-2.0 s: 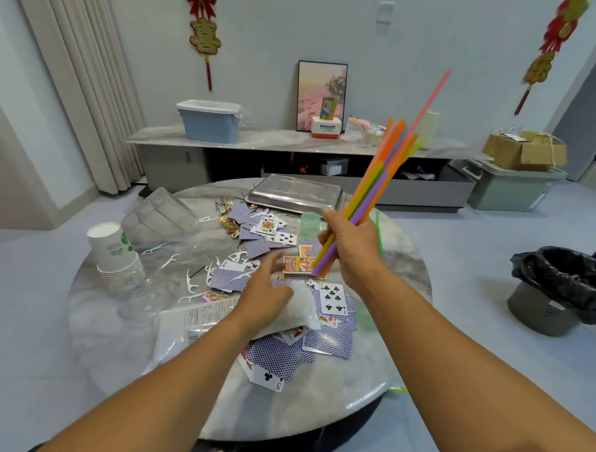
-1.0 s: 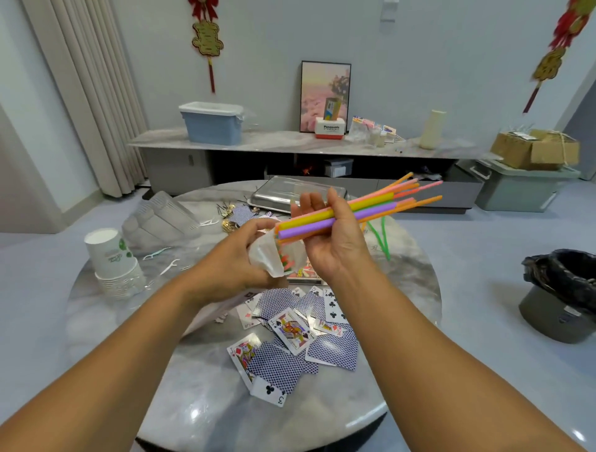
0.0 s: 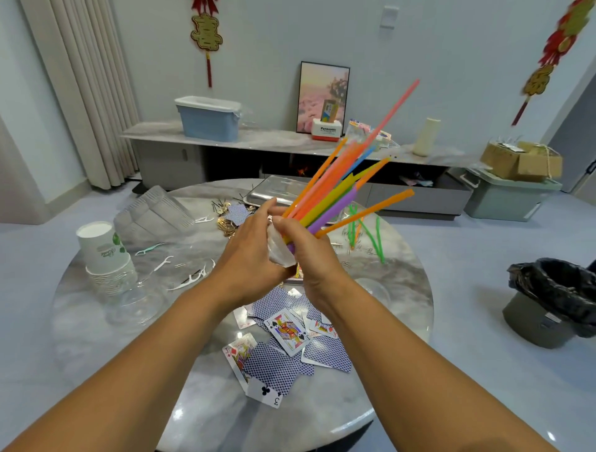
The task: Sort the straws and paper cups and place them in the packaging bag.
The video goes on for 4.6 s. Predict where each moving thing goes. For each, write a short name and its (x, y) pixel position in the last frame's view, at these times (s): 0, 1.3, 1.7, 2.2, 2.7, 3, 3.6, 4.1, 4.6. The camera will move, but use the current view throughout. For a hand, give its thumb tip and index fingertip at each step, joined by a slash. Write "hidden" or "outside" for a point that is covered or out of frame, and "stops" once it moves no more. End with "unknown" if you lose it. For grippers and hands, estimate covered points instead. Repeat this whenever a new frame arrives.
bunch of multicolored straws: (333, 191) (291, 239) hidden hidden hidden hidden hidden hidden hidden
plastic straw packaging bag: (277, 248) (285, 245) (192, 308) (268, 318) stops
bunch of green and orange straws: (363, 233) (363, 233) (363, 233) (363, 233) (363, 233) (359, 228) (350, 234) (351, 223) (332, 194)
left hand: (305, 263)/(286, 204) (300, 263)/(277, 202) (297, 273)/(287, 218) (314, 261)/(296, 233) (310, 237)/(300, 214) (310, 225)/(299, 200) (311, 224)/(303, 198) (315, 219)/(303, 201) (262, 238)/(298, 250)
right hand: (269, 221)/(266, 219) (304, 216)/(298, 207) (288, 248)/(292, 281) (331, 260)/(324, 261) (353, 230)/(364, 228) (344, 229)/(370, 232) (347, 235)/(343, 240) (341, 217)/(337, 226) (314, 189)/(303, 196)

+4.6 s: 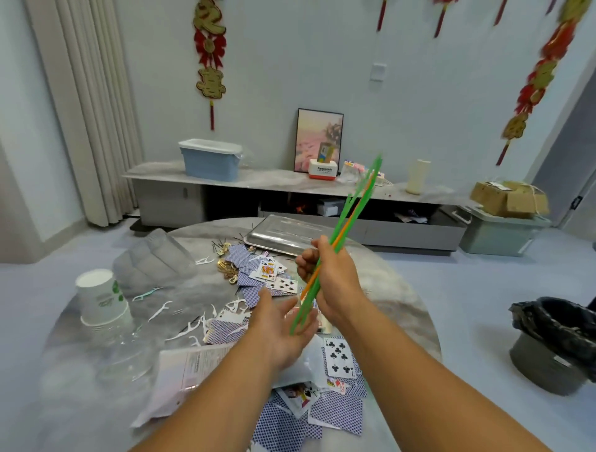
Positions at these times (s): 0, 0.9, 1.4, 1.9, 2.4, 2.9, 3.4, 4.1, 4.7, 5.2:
plastic straw packaging bag: (200, 373) (200, 373) (223, 375) (312, 329) (306, 311) (311, 314) (309, 311) (300, 299) (281, 265) (266, 301)
bunch of green and orange straws: (337, 242) (317, 297) (366, 301) (387, 293) (371, 269) (353, 271) (329, 271) (302, 280) hidden hidden
left hand: (266, 286)/(302, 297) (327, 284)/(337, 291) (332, 401)/(325, 320) (326, 350)/(320, 296) (322, 337)/(307, 262) (323, 337)/(308, 260) (327, 330)/(301, 256) (327, 323)/(288, 247) (308, 289)/(276, 215) (286, 259)/(254, 176)
right hand: (320, 238)/(309, 245) (302, 315)/(307, 326) (353, 307)/(344, 329) (366, 297)/(351, 305) (321, 269)/(300, 271) (343, 251)/(327, 256) (349, 251)/(349, 239) (325, 269)/(306, 262) (287, 274)/(280, 276) (306, 259)/(294, 226)

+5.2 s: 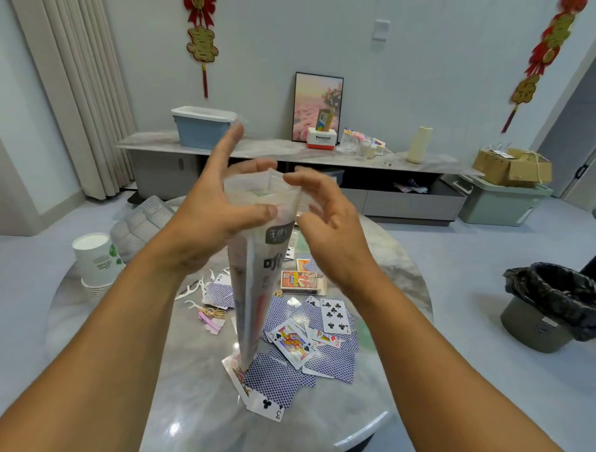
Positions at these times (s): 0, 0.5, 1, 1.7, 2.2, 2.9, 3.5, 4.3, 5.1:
plastic straw packaging bag: (258, 256) (247, 273) (227, 271) (219, 253) (221, 260) (229, 247) (229, 246) (236, 258) (298, 234)
bunch of green and orange straws: hidden (254, 205) (239, 216) hidden hidden hidden hidden hidden hidden
left hand: (276, 213)/(243, 130) (277, 254)/(263, 199) (254, 230)/(260, 210) (222, 183)/(227, 189) (232, 182)/(237, 188) (221, 165)/(222, 170) (254, 182)/(238, 179) (244, 173)/(258, 165) (275, 221)/(277, 228)
right hand: (296, 214)/(284, 181) (258, 226)/(267, 213) (249, 229)/(243, 211) (246, 203)/(251, 195) (238, 196)/(246, 206) (281, 208)/(284, 219) (279, 197)/(282, 203) (303, 180)/(305, 181) (308, 266)/(321, 241)

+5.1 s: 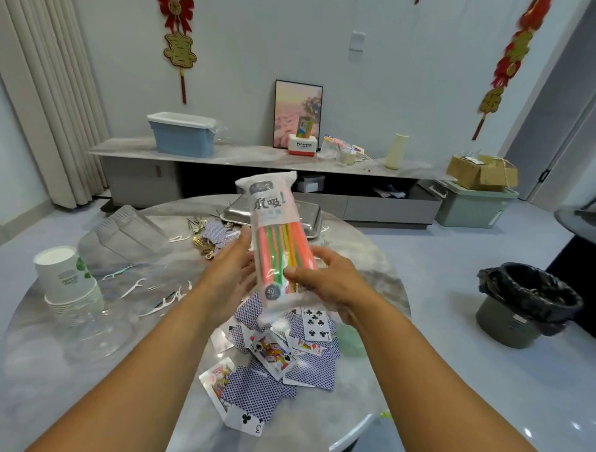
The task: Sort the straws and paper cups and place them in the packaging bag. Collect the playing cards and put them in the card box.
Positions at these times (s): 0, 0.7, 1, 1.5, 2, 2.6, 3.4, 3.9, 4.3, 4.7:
plastic straw packaging bag: (277, 242) (348, 259) stops
red playing card box: (279, 283) (279, 283) (279, 283) (279, 283) (279, 283) (294, 251) (315, 248) stops
pile of playing cards: (273, 362) (277, 317) (278, 329) (261, 338) (233, 322) (244, 321) (244, 318) (240, 319) (237, 313) (235, 314)
left hand: (253, 230)/(256, 238) (321, 357)/(320, 321) (301, 339)/(300, 305) (295, 403)/(290, 347) (233, 323)/(221, 296) (226, 305)/(207, 281) (220, 292)/(201, 275) (221, 289)/(204, 273) (220, 257)/(208, 241) (224, 254)/(222, 241)
right hand: (287, 276)/(300, 250) (366, 262)/(364, 252) (358, 259)/(357, 259) (297, 328)/(296, 317) (244, 317)/(248, 305) (286, 258)/(299, 242) (257, 276)/(263, 272) (250, 282)/(252, 283) (225, 239)/(235, 224) (231, 245)/(232, 240)

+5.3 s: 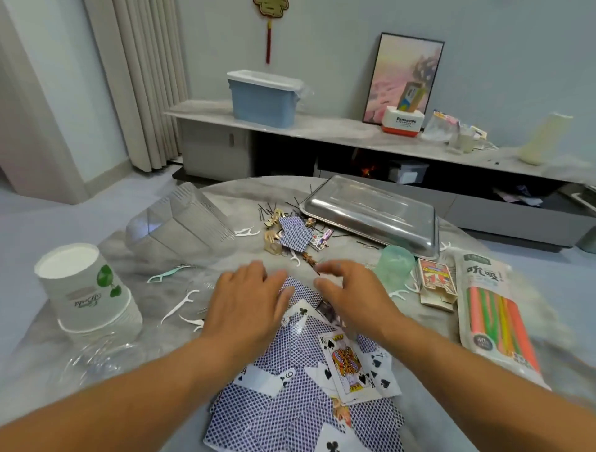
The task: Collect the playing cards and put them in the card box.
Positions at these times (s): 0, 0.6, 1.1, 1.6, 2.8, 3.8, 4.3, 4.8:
pile of playing cards: (307, 373) (303, 365) (303, 365) (306, 377) outside (324, 432) (334, 429) (346, 405)
left hand: (292, 284)/(287, 270) (280, 255)/(280, 215) (272, 246)/(279, 210) (278, 270)/(303, 243) outside/(255, 385) (325, 429)/(295, 360) (326, 431)/(320, 371) (330, 416)/(331, 381)
right hand: (312, 276)/(312, 263) (276, 243)/(279, 231) (287, 266)/(282, 247) (288, 301)/(287, 268) (355, 396)/(389, 370) (345, 428)/(352, 377) (368, 444)/(364, 385) (350, 446)/(363, 341)

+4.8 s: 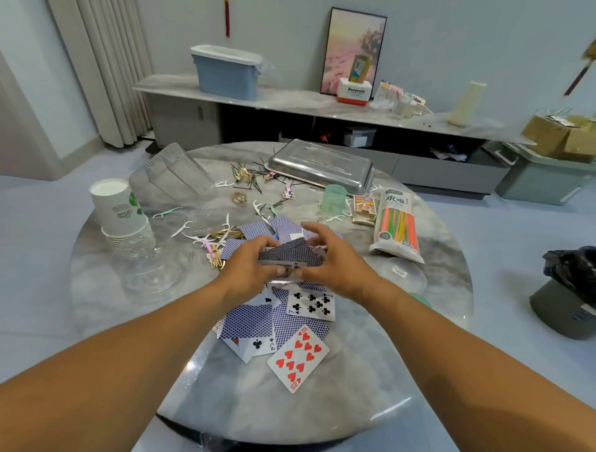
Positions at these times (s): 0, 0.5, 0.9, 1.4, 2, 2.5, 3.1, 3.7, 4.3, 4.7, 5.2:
pile of playing cards: (291, 256) (297, 252) (299, 296) (286, 298) (293, 249) (299, 272) (345, 255) (314, 286) (311, 248) (299, 249) (322, 221)
ten of hearts card: (298, 359) (298, 359) (298, 359) (298, 359) (298, 359) (298, 359) (317, 344) (276, 280) stops
few blue-backed playing cards: hidden hidden (249, 244) (249, 244) (249, 244) (249, 244) (249, 244) (249, 244) (268, 227) (272, 222) (265, 206)
left hand: (284, 269)/(284, 250) (293, 262)/(291, 232) (242, 351)/(224, 286) (265, 308)/(230, 284) (256, 280)/(253, 249) (297, 297)/(293, 241) (313, 360)/(298, 280) (268, 280)/(274, 257) (277, 256)/(265, 223) (277, 247)/(273, 219) (256, 213)/(262, 202)
right hand: (293, 275)/(300, 225) (302, 265)/(307, 250) (296, 296)/(322, 289) (287, 293)/(310, 278) (296, 252)/(305, 227) (304, 290)/(298, 264) (332, 260)/(342, 248) (307, 295)/(321, 287) (302, 247)/(330, 246) (285, 248)/(317, 230) (314, 227)/(327, 222)

